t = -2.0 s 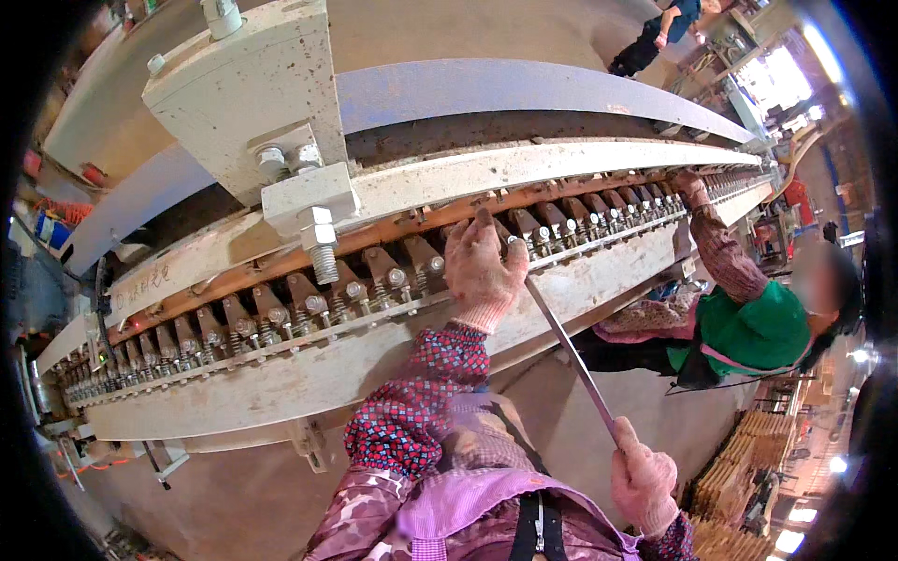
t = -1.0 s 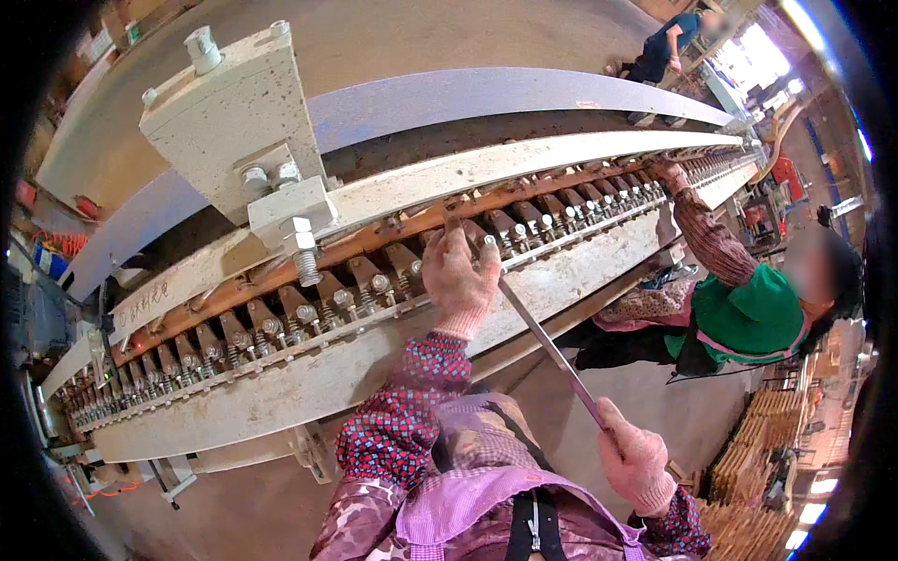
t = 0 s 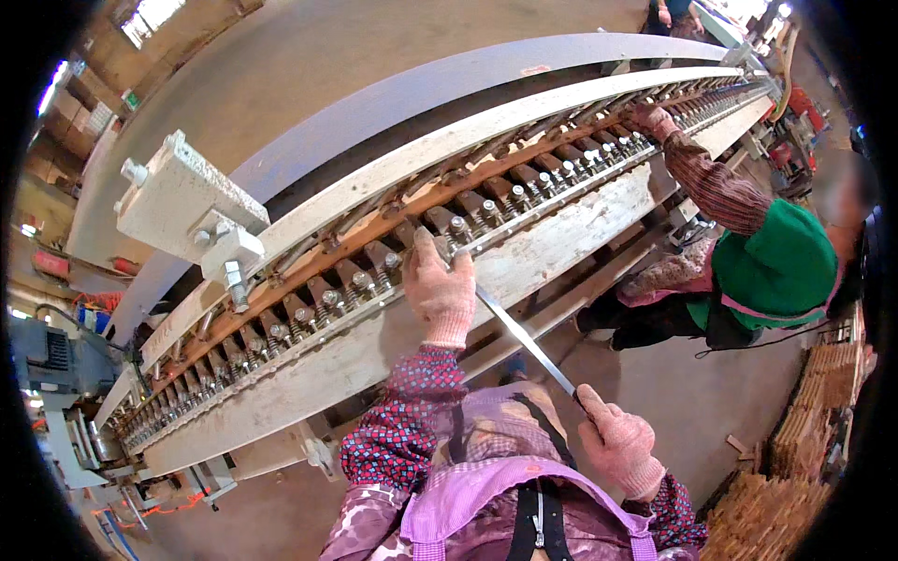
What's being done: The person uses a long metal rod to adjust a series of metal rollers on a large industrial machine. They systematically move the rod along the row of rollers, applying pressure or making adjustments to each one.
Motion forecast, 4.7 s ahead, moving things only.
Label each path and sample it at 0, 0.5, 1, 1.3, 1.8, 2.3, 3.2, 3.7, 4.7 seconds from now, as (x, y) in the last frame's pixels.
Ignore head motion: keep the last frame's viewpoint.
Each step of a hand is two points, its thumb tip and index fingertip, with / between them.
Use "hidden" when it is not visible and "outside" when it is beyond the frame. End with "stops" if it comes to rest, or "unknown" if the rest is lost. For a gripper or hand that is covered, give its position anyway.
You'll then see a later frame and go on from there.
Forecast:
long flat metal rod: (508, 323) (521, 297) (511, 314) (522, 309) (509, 323) (518, 353) (477, 381) (478, 368) (448, 357)
left hand: (460, 254)/(425, 231) (444, 245)/(405, 226) (428, 249)/(400, 229) (419, 263)/(390, 244) (424, 264)/(397, 243) (468, 317)/(440, 284) (442, 332)/(422, 324) (456, 334)/(424, 321) (384, 275)/(350, 258)
right hand: (589, 424)/(586, 391) (600, 360)/(582, 341) (562, 364)/(543, 342) (570, 352)/(544, 337) (551, 376)/(530, 359) (573, 427)/(560, 402) (546, 440)/(531, 415) (565, 448)/(554, 423) (508, 426)/(495, 397)

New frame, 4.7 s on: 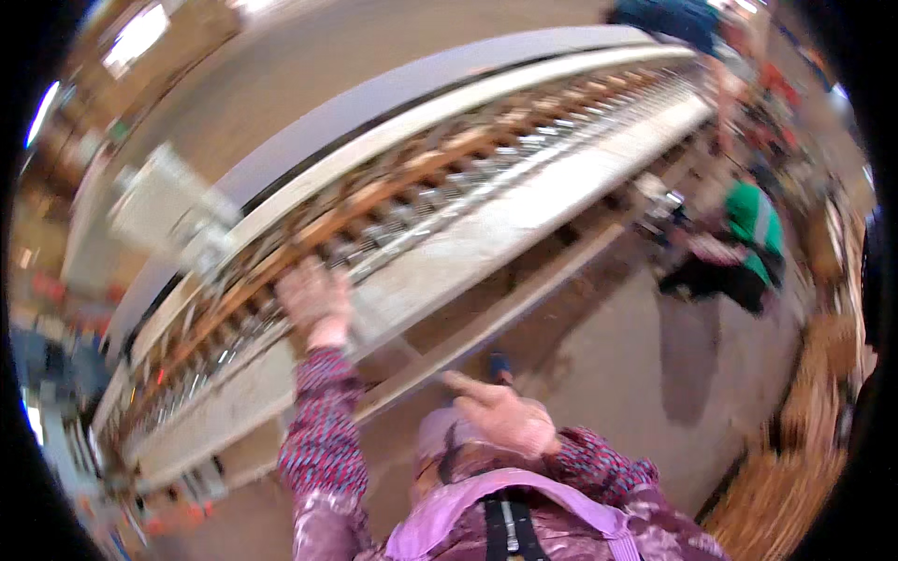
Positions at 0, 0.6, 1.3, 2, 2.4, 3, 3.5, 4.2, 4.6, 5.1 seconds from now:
long flat metal rod: (397, 338) (359, 334) (359, 323) (382, 346) (387, 352) (390, 358) (393, 345) (398, 339) (398, 335) (400, 326)
left hand: (341, 271)/(312, 259) (316, 269)/(294, 258) (316, 271)/(297, 259) (316, 271)/(299, 253) (321, 277)/(313, 257) (324, 277)/(314, 257) (319, 282)/(310, 264) (311, 284)/(300, 269) (316, 283)/(304, 266) (306, 283)/(309, 261)
right hand: (462, 403)/(448, 375) (397, 391)/(387, 367) (399, 375)/(387, 352) (434, 409)/(420, 388) (438, 415)/(427, 390) (445, 423)/(431, 397) (453, 409)/(437, 382) (463, 395)/(448, 371) (463, 395)/(449, 369) (482, 391)/(469, 373)

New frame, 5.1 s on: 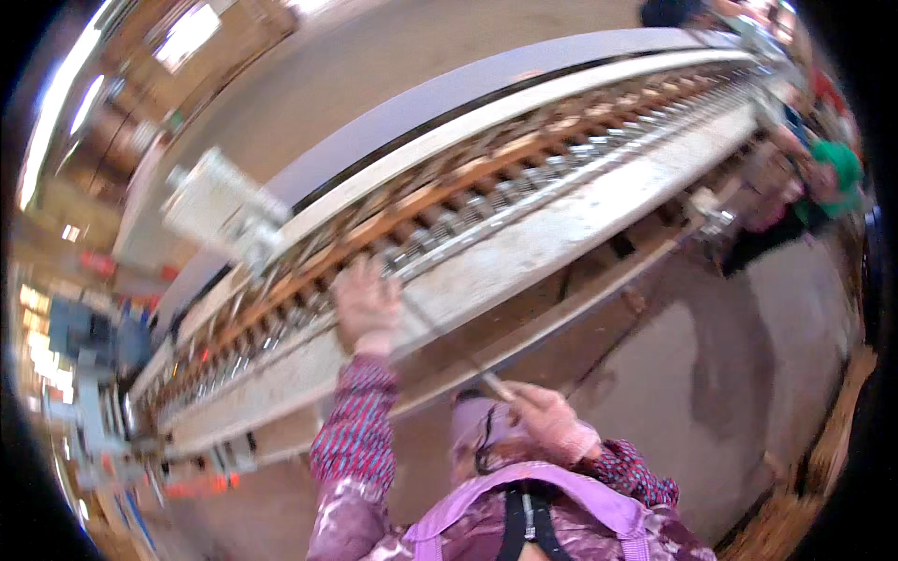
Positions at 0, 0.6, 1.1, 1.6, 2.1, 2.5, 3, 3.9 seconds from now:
long flat metal rod: (439, 331) (438, 338) (436, 338) (425, 326) (427, 320) (444, 318) (421, 338) (444, 325)
left hand: (352, 282)/(358, 261) (388, 283)/(376, 263) (384, 282)/(374, 261) (389, 283)/(380, 263) (392, 279)/(383, 257) (387, 281)/(378, 260) stops
right hand: (512, 403)/(503, 383) (509, 407)/(498, 380) (501, 402)/(493, 374) (488, 389)/(482, 365) (495, 378)/(487, 358) (513, 373)/(504, 353) (475, 404)/(469, 379) (511, 380)/(500, 347)

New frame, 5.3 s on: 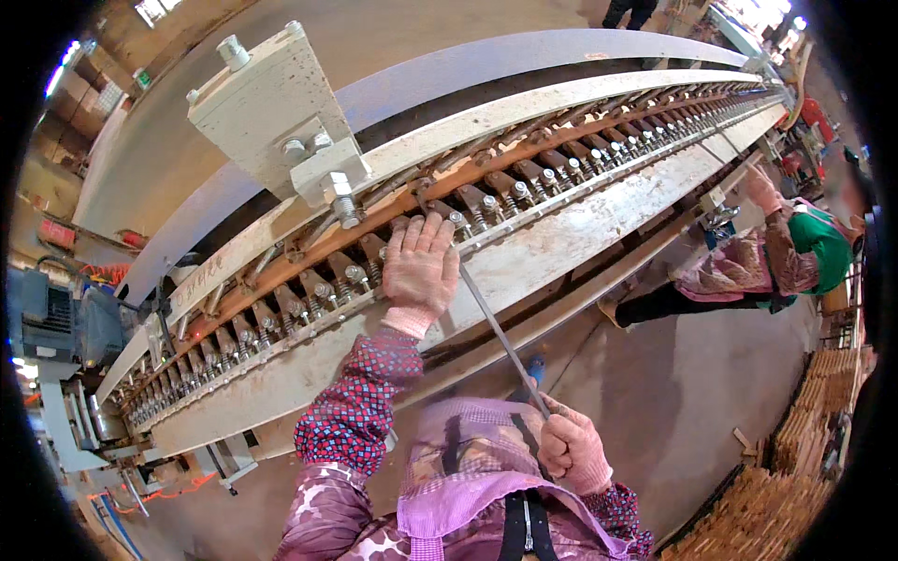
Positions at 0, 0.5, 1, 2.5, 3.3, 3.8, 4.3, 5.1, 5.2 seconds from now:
long flat metal rod: (490, 317) (482, 331) (494, 324) (486, 314) (471, 305) (477, 320) (467, 313) (446, 343) (446, 343)
left hand: (452, 252)/(449, 223) (454, 251)/(443, 222) (459, 244)/(438, 211) (456, 235)/(433, 205) (446, 236)/(430, 205) (433, 230)/(417, 206) (449, 234)/(427, 213) (389, 259)/(354, 236) (389, 260)/(354, 237)
right hand: (551, 420)/(534, 399) (523, 428)/(522, 403) (549, 414)/(543, 387) (533, 406)/(515, 399) (525, 413)/(507, 404) (519, 409)/(499, 399) (505, 391)/(492, 383) (512, 428)/(508, 407) (511, 427)/(505, 405)

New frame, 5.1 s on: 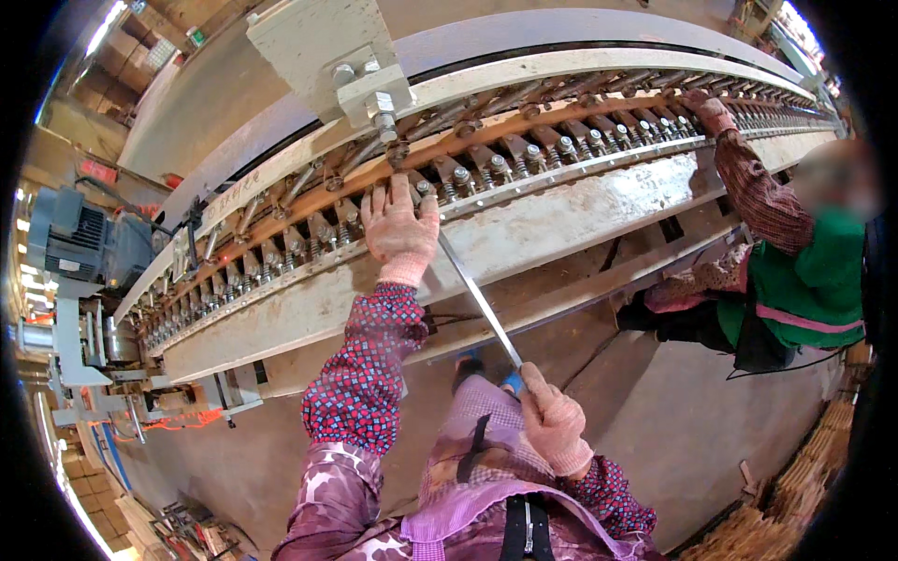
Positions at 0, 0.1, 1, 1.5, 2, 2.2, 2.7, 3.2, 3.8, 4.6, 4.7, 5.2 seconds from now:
long flat metal rod: (474, 292) (475, 292) (463, 275) (479, 283) (474, 270) (469, 277) (465, 287) (467, 284) (442, 313) (427, 289) (422, 282) (424, 293)
left hand: (430, 200)/(397, 174) (429, 201)/(397, 175) (436, 194)/(408, 172) (437, 194)/(408, 170) (440, 193)/(411, 169) (436, 204)/(411, 175) (425, 203)/(402, 173) (421, 194)/(398, 174) (402, 241)/(369, 209) (384, 219)/(351, 192) (389, 214)/(360, 190) (381, 217)/(351, 192)
right hand: (528, 394)/(528, 369) (528, 394)/(525, 367) (509, 393)/(509, 363) (529, 398)/(529, 367) (523, 391)/(525, 358) (525, 405)/(525, 374) (508, 397)/(508, 366) (503, 390)/(502, 353) (510, 428)/(507, 396) (496, 395)/(493, 363) (482, 387)/(481, 354) (488, 396)/(486, 364)

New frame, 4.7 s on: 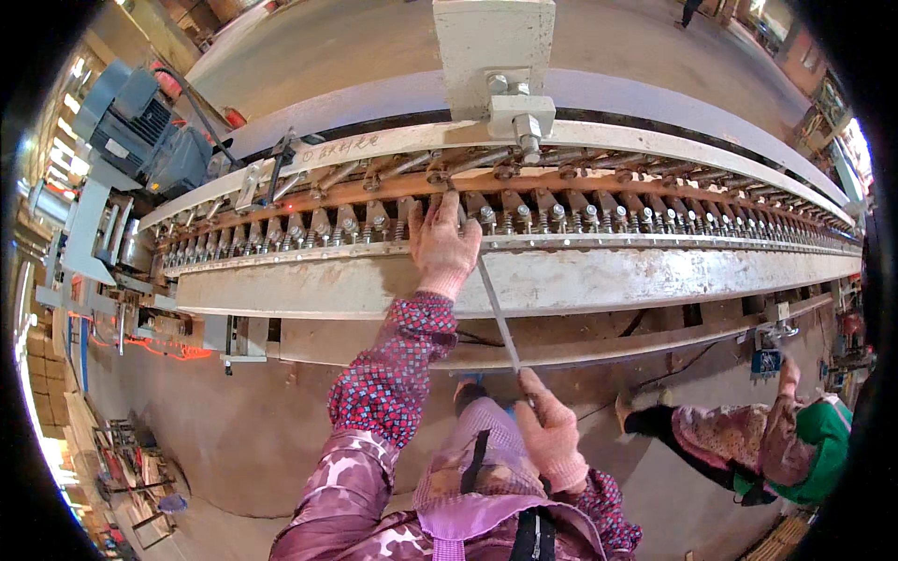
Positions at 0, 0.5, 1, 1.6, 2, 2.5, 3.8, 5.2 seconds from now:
long flat metal rod: (491, 295) (491, 305) (480, 302) (469, 307) (426, 309) (421, 306) (420, 302) (400, 313)
left hand: (470, 224)/(449, 192) (463, 223)/(442, 191) (465, 223)/(448, 191) (466, 225)/(452, 195) (406, 228)/(388, 198) (403, 224)/(390, 198) (405, 234)/(392, 205) (404, 225)/(399, 203)
right hand: (519, 405)/(524, 374) (520, 415)/(525, 385) (494, 418)/(508, 385) (483, 435)/(494, 405) (456, 431)/(462, 398) (444, 420)/(451, 386) (439, 428)/(453, 399) (407, 416)/(423, 393)

